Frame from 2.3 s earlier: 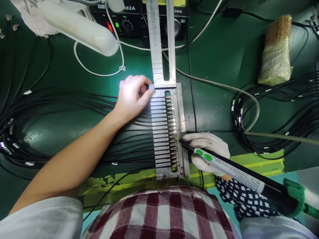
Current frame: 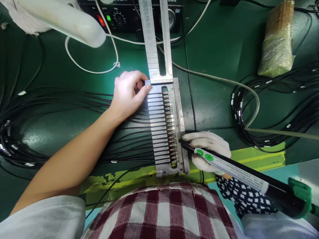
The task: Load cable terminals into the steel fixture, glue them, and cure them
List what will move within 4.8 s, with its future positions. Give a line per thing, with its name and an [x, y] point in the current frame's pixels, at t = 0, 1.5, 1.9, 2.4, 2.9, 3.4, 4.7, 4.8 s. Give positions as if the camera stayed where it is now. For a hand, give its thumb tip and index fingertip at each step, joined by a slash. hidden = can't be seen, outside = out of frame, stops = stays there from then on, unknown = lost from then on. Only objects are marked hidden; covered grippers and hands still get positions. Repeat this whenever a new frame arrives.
black glue dispensing syringe: [243, 175] [250, 188] [242, 183] [244, 185] [243, 184] [246, 188] [245, 191] [245, 192]
right hand: [189, 154]/[189, 147] [193, 160]/[193, 154] [189, 160]/[189, 154] [190, 161]/[190, 156] [189, 160]/[189, 155] [191, 163]/[191, 156] [191, 166]/[191, 160] [191, 167]/[191, 161]

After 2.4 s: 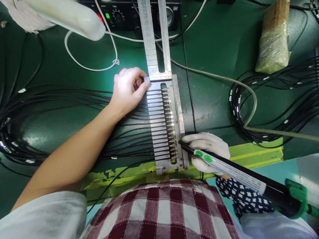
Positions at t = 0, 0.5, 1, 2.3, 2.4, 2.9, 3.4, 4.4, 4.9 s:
black glue dispensing syringe: [242, 175] [241, 174] [244, 178] [243, 181] [243, 182] [241, 180] [247, 193] [245, 190] [242, 189]
right hand: [189, 155]/[189, 149] [189, 154]/[189, 148] [190, 156]/[190, 150] [190, 160]/[190, 154] [190, 161]/[190, 155] [189, 159]/[189, 153] [193, 169]/[192, 161] [190, 169]/[190, 161] [190, 167]/[190, 159]

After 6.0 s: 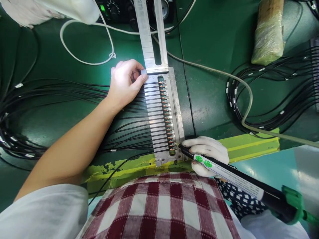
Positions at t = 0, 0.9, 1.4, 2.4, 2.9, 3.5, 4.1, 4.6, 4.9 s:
black glue dispensing syringe: [241, 181] [239, 179] [244, 190] [241, 189] [241, 190] [240, 186] [241, 196] [241, 193] [242, 195]
right hand: [188, 162]/[188, 154] [189, 160]/[188, 153] [194, 167]/[192, 159] [190, 167]/[190, 160] [191, 168]/[190, 161] [189, 165]/[189, 157] [192, 173]/[190, 165] stops

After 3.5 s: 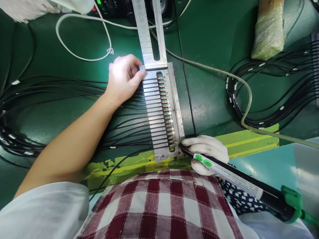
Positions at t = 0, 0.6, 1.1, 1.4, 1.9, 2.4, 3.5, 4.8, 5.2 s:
black glue dispensing syringe: [240, 180] [242, 190] [241, 186] [243, 189] [242, 188] [241, 186] outside [298, 72] [284, 35]
tape-wrapped cardboard sleeve: [269, 27] [269, 27] [269, 27] [269, 27] [269, 27] [269, 27] [269, 27] [156, 117] [168, 105]
hinged steel fixture: [163, 113] [163, 112] [163, 112] [163, 112] [163, 112] [163, 112] [170, 127] stops
left hand: [147, 72]/[141, 70] [147, 72]/[141, 71] [149, 71]/[141, 70] [152, 71]/[139, 69] [152, 71]/[138, 68] [151, 72]/[139, 69] [220, 61]/[224, 61] [114, 161]/[119, 123] [128, 148]/[136, 113]
right hand: [189, 160]/[189, 153] [192, 168]/[189, 160] [190, 165]/[189, 158] [191, 167]/[189, 160] [191, 167]/[189, 159] [190, 166]/[189, 158] outside [260, 83]/[217, 71] unknown

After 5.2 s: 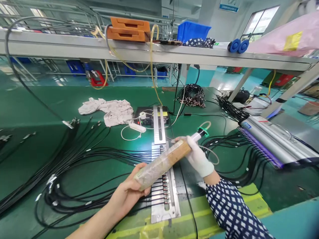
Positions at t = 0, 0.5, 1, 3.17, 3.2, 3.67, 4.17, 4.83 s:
black glue dispensing syringe: [195, 137] [192, 111] hidden [176, 111] stops
tape-wrapped cardboard sleeve: [162, 163] [188, 132] hidden [180, 124] stops
hinged steel fixture: [164, 183] [164, 183] [158, 173] [184, 159] [185, 162] [240, 144] [221, 122] [215, 121]
bundle of black cables: [87, 174] [87, 174] [87, 174] [121, 180] [120, 181] [186, 155] [192, 130] [191, 132]
silver UV curing lamp: [282, 139] [282, 139] [282, 139] [282, 139] [282, 139] [282, 139] [282, 139] [266, 135]
left hand: [138, 187]/[145, 167] [150, 154]/[150, 147] [148, 152]/[147, 146] [46, 215]/[71, 201] [54, 208]/[73, 196] [175, 149]/[173, 152] [170, 153]/[167, 148] [168, 152]/[167, 150]
right hand: [190, 132]/[179, 137] [180, 125]/[185, 124] [166, 112]/[164, 107] [201, 176]/[198, 172] [201, 176]/[198, 172] [261, 155]/[257, 156] [235, 123]/[235, 123] [275, 124]/[277, 124]

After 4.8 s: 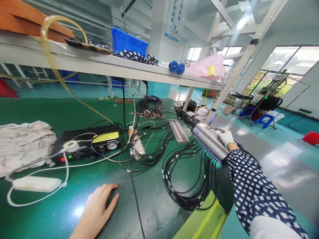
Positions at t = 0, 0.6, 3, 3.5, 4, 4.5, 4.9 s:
hinged steel fixture: [208, 154] [208, 154] outside outside outside outside outside
bundle of black cables: [188, 176] [188, 176] hidden outside hidden hidden hidden
silver UV curing lamp: [211, 140] [181, 125] stops
right hand: [214, 127]/[215, 127] [182, 115]/[183, 114] outside [79, 141]/[97, 142] [95, 125]/[101, 126] [113, 202]/[108, 191] [118, 196]/[115, 186]

